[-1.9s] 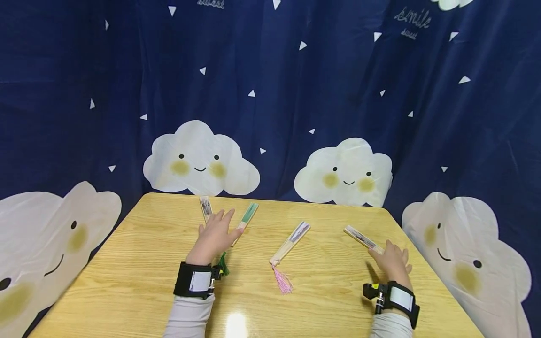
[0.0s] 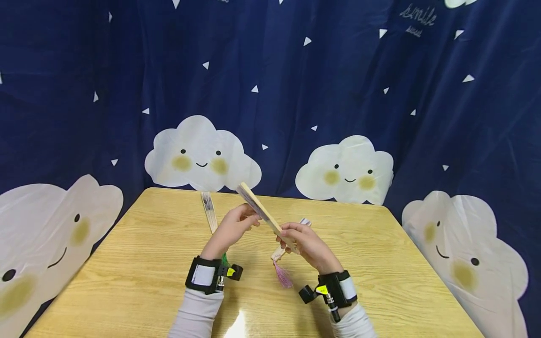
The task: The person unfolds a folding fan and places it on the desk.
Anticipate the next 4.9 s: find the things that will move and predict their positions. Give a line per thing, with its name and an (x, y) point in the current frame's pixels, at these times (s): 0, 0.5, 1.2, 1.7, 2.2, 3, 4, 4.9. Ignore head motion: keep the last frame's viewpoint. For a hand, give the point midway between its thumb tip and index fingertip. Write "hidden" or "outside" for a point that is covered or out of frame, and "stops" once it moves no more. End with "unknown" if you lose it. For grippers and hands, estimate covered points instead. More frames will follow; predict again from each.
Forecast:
small white floral folding fan: (267, 217) (262, 209) (280, 191) (289, 190) (311, 192) (345, 213) (357, 237) (356, 237)
left hand: (263, 213) (258, 210) (260, 209) (254, 204) (258, 207) (293, 226) (315, 246) (327, 262)
right hand: (281, 232) (282, 224) (303, 214) (314, 213) (336, 210) (367, 227) (383, 255) (375, 268)

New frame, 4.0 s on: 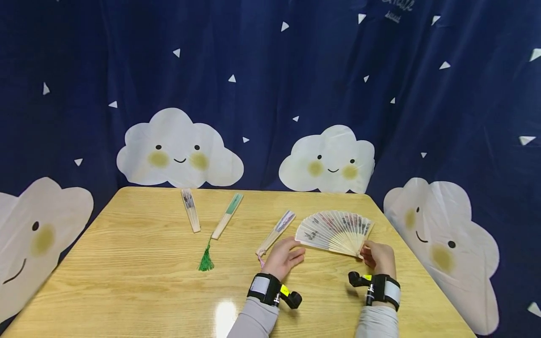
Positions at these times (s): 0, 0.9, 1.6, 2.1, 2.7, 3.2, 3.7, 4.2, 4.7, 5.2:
small white floral folding fan: (337, 232) (336, 232) (335, 230) (333, 229) (341, 231) (341, 226) (339, 213) (336, 208) (338, 208) (341, 208)
white folding fan with pink tassel: (277, 232) (277, 232) (277, 232) (277, 232) (277, 232) (277, 232) (277, 232) (277, 232) (277, 232) (282, 242)
left hand: (299, 240) (311, 255) (318, 253) (316, 254) unknown
right hand: (365, 244) (358, 258) (352, 253) (351, 251) (351, 258) (346, 249) (338, 234) (333, 225) (334, 220) (326, 212)

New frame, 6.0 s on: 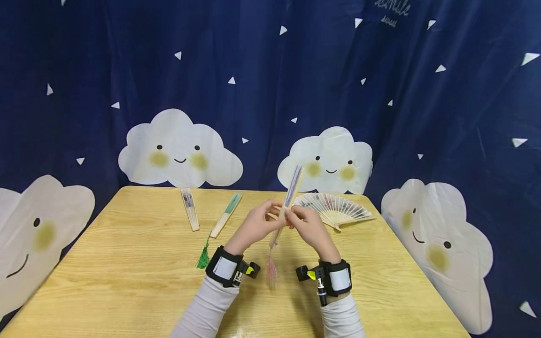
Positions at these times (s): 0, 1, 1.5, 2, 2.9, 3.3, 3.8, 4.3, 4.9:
white folding fan with pink tassel: (286, 207) (286, 196) (294, 189) (316, 184) (322, 227) (325, 236) (322, 238) stops
left hand: (288, 214) (282, 212) (278, 203) (268, 201) (263, 243) (267, 248) (263, 246) (223, 222) (220, 229)
right hand: (289, 217) (300, 214) (321, 207) (351, 205) (372, 240) (372, 248) (372, 250) (378, 236) (356, 221)

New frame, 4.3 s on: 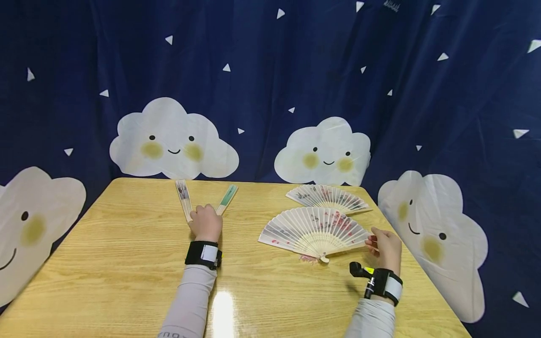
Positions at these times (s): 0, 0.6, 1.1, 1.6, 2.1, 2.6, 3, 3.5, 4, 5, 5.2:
green folding fan with green tassel: (222, 207) (223, 208) (240, 210) (292, 200) (292, 201) (282, 211) (283, 211) (285, 210) (292, 195) (309, 197) (307, 197)
left hand: (218, 216) (215, 223) (233, 222) (274, 222) (289, 215) (283, 204) (282, 205) (282, 205) (280, 203) (260, 196) (255, 197)
right hand: (375, 230) (353, 214) (333, 210) (299, 206) (293, 207) (288, 220) (290, 219) (292, 217) (311, 208) (367, 202) (372, 209)

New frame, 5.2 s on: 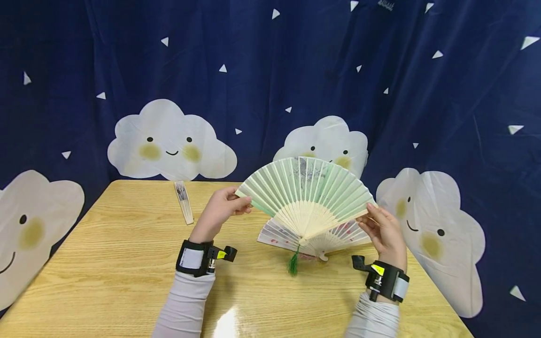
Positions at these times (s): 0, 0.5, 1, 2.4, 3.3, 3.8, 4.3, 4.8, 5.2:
green folding fan with green tassel: (304, 196) (312, 199) (314, 245) (306, 285) stops
folding fan with birds and blossoms: (183, 203) (183, 203) (183, 203) (183, 203) (195, 202) (255, 198) (296, 200) (301, 193) (285, 205)
left hand: (253, 197) (250, 215) (245, 259) (210, 237) (201, 223) (246, 220) (280, 227) (291, 232) (286, 216)
right hand: (370, 207) (385, 221) (383, 252) (392, 232) (370, 217) (329, 212) (303, 203) (302, 205) (289, 212)

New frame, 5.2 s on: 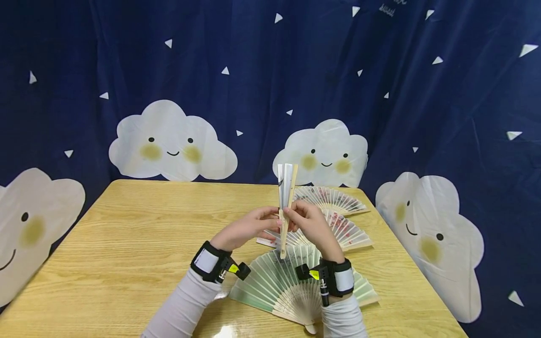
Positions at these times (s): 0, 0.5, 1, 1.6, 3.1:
folding fan with birds and blossoms: (286, 207) (282, 202) (284, 196) (292, 191) (299, 179)
left hand: (286, 217) (277, 213) (274, 209) (268, 205) (251, 192)
right hand: (289, 214) (291, 212) (302, 207) (319, 202) (337, 195)

